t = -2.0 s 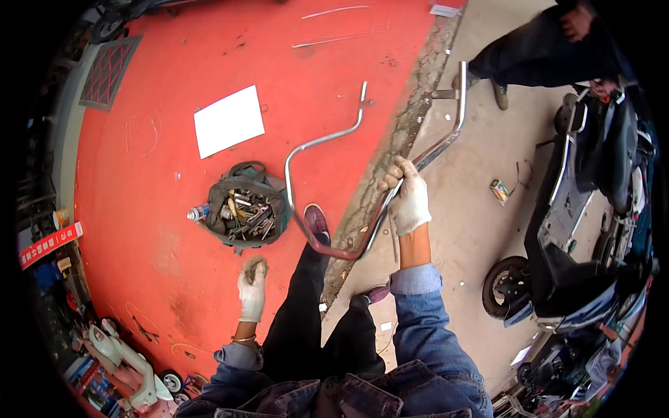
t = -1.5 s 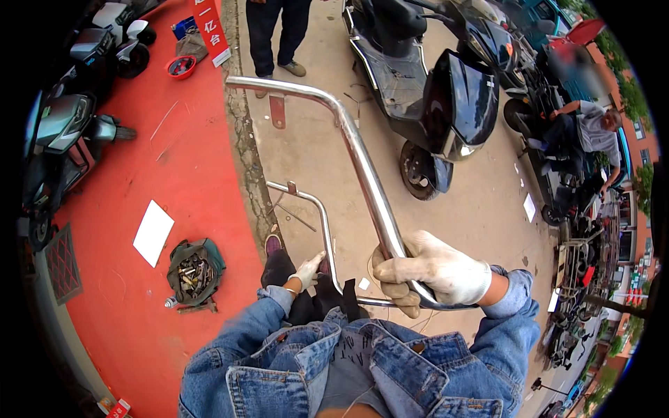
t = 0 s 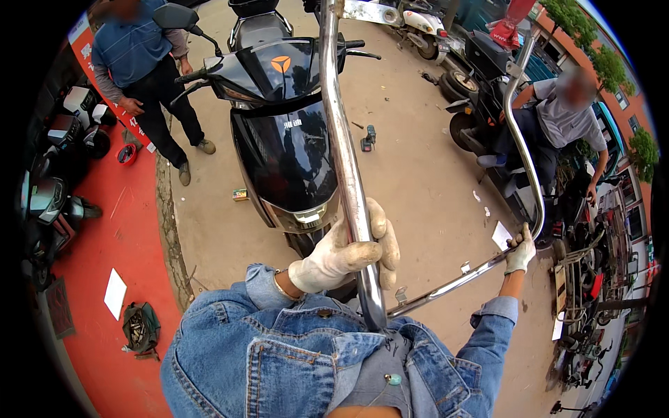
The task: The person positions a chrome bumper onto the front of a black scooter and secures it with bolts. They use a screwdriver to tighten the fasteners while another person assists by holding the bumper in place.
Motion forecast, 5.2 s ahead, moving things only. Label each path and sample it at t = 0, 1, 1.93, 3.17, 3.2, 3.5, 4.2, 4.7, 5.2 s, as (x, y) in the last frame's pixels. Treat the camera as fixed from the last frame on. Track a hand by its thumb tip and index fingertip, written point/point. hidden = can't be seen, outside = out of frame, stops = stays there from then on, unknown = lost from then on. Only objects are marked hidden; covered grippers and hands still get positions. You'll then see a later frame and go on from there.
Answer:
chrome tubular bumper: (429, 298) (506, 182) (429, 102) (328, 222) (326, 225) (327, 242) (329, 256) (310, 254) (311, 250)
left hand: (373, 249)/(379, 226) (488, 163)/(480, 158) (370, 94)/(372, 89) (236, 195)/(238, 198) (237, 197)/(239, 199) (251, 209)/(251, 211) (262, 218)/(258, 229) (256, 208)/(254, 210) (260, 205)/(259, 210)
right hand: (527, 223)/(524, 232) (449, 133)/(452, 134) (357, 70)/(360, 70) (357, 155)/(359, 158) (358, 157)/(360, 161) (367, 180)/(368, 182) (379, 198)/(377, 197) (384, 197)/(384, 197) (387, 198)/(386, 199)

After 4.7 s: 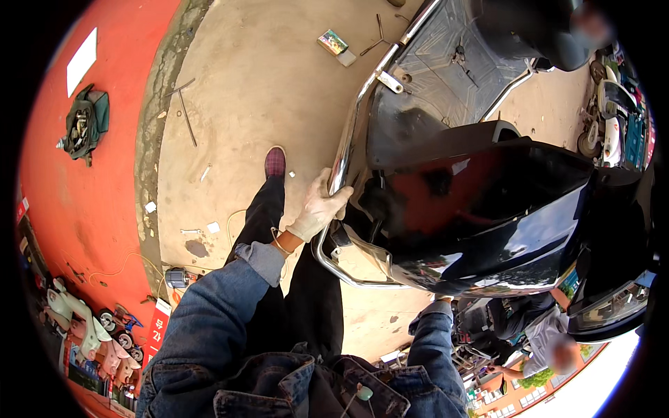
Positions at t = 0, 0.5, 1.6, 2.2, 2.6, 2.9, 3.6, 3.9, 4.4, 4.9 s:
chrome tubular bumper: (347, 278) (351, 270) (349, 269) (348, 267) (351, 263) (344, 259) (358, 268) (357, 269) (355, 268) (353, 264)
left hand: (350, 189)/(343, 182) (360, 184)/(347, 172) (364, 181)/(355, 175) (366, 171)/(354, 174) (359, 165)/(357, 164) (305, 124)/(309, 113) (322, 129)/(315, 112) (319, 128)/(313, 113) (320, 126)/(313, 111) (309, 130)/(303, 115)
right hand: (447, 270)/(446, 265) (447, 268)/(446, 263) (441, 265)/(440, 260) (444, 267)/(443, 262) (436, 252)/(437, 246) (455, 247)/(448, 239) (454, 254)/(442, 252) (452, 252)/(441, 250) (448, 249)/(433, 252) (464, 205)/(456, 199)

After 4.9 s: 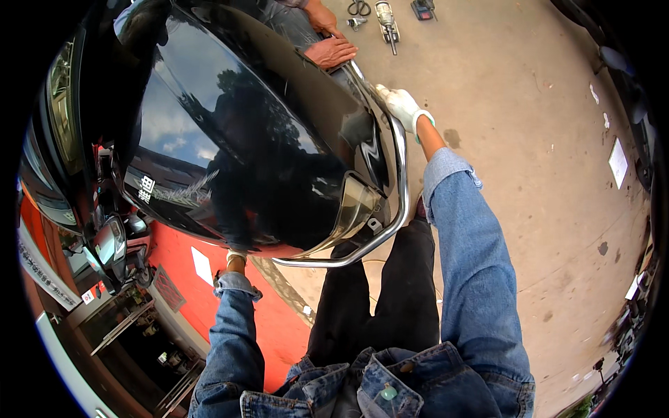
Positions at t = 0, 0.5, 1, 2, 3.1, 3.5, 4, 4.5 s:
chrome tubular bumper: (353, 258) (354, 264) (357, 262) (363, 263) (366, 254) (371, 248) (391, 228) (349, 252)
left hand: (229, 216)/(232, 210) (228, 225)/(232, 220) (228, 229)/(233, 223) (226, 236)/(234, 231) (226, 235)/(237, 230) (236, 219)/(247, 215) (262, 203)/(266, 203) (237, 240)/(239, 242)
right hand: (374, 93)/(377, 98) (377, 107)/(374, 105) (377, 103)/(373, 105) (375, 104)/(375, 98) (391, 100)/(386, 108) (393, 141)/(394, 159) (438, 130)/(432, 134) (554, 189)/(546, 191)

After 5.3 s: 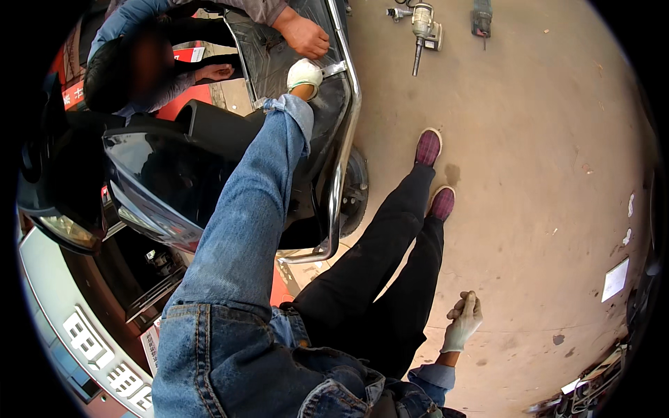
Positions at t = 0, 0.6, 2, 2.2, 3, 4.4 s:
chrome tubular bumper: (326, 253) (326, 253) (340, 232) (339, 231) (298, 261) (311, 252)
left hand: (316, 66)/(314, 70) (328, 66)/(316, 69) (315, 74)/(311, 75) (313, 73)/(309, 76) (363, 51)/(366, 50) (243, 224)/(272, 221)
right hand: (474, 293)/(462, 296) (382, 173)/(374, 186) (324, 180)/(325, 191) (323, 181)/(325, 192) (435, 203)/(427, 216) (360, 218)/(354, 212)

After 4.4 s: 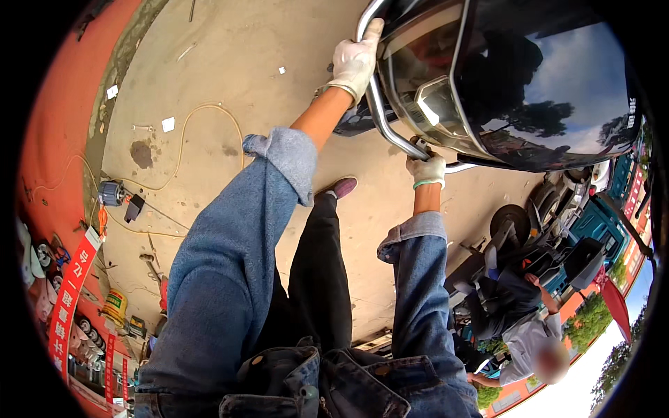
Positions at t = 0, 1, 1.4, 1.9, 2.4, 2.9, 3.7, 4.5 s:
chrome tubular bumper: (406, 145) (419, 145) (408, 148) (407, 144) (409, 144) (412, 152) (387, 129) (387, 129)
left hand: (382, 23)/(365, 55) (355, 11)/(349, 29) (326, 23)/(332, 44) (338, 26)/(359, 48) (343, 19)/(361, 41) (347, 23)/(361, 40) (197, 145)/(197, 146) (230, 103)/(228, 103)
right hand: (430, 150)/(428, 142) (449, 157)/(447, 154) (466, 156)/(451, 152) (466, 158)/(460, 162) (469, 148)/(463, 152) (472, 150)/(466, 152) (256, 121)/(258, 117) (277, 122)/(279, 121)

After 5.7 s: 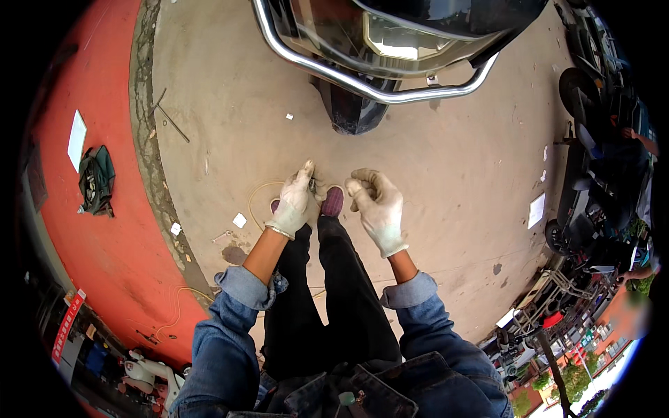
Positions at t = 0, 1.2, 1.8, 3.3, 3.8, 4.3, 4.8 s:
chrome tubular bumper: (382, 97) (403, 96) (394, 100) (306, 55) stops
left hand: (306, 162)/(314, 172) (381, 95)/(376, 110) (386, 98)/(378, 111) (92, 146)/(101, 149) (69, 87)/(73, 89) unknown
right hand: (351, 183)/(354, 176) (452, 85)/(453, 81) (441, 113)/(429, 112) (201, 38)/(201, 59) (145, 23)/(141, 38) (107, 31)/(106, 43) outside/(166, 9)

